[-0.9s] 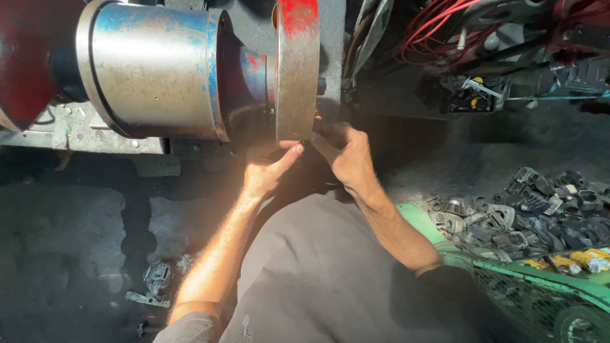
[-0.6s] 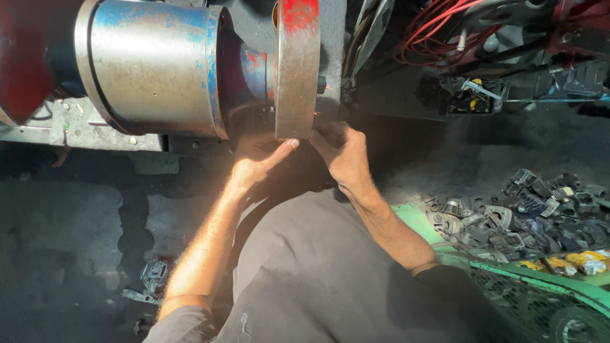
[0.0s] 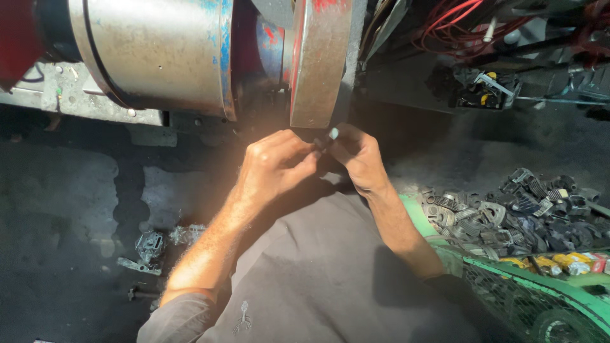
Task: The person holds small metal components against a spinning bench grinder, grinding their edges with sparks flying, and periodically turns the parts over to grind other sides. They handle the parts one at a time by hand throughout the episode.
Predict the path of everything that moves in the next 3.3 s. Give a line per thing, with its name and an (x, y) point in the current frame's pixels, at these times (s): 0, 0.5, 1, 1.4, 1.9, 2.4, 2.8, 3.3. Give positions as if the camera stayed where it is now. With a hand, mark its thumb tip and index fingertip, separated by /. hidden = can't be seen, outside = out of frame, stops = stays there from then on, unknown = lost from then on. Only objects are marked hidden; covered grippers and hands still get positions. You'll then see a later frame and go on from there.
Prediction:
small dark metal part: (325, 140) (319, 134) (319, 132) (317, 128) (318, 125) (322, 137) (319, 130) (314, 124)
left hand: (315, 156)/(311, 148) (312, 148)/(311, 143) (315, 141)/(314, 141) (309, 138)/(307, 135) (307, 130)/(307, 121) (316, 148)/(313, 142) (312, 139)/(312, 137) (304, 133)/(304, 127)
right hand: (329, 144)/(327, 139) (330, 138)/(340, 124) (327, 129)/(337, 120) (324, 125)/(341, 122) (322, 124)/(341, 125) (332, 134)/(355, 135) (326, 125)/(341, 122) (323, 120)/(345, 126)

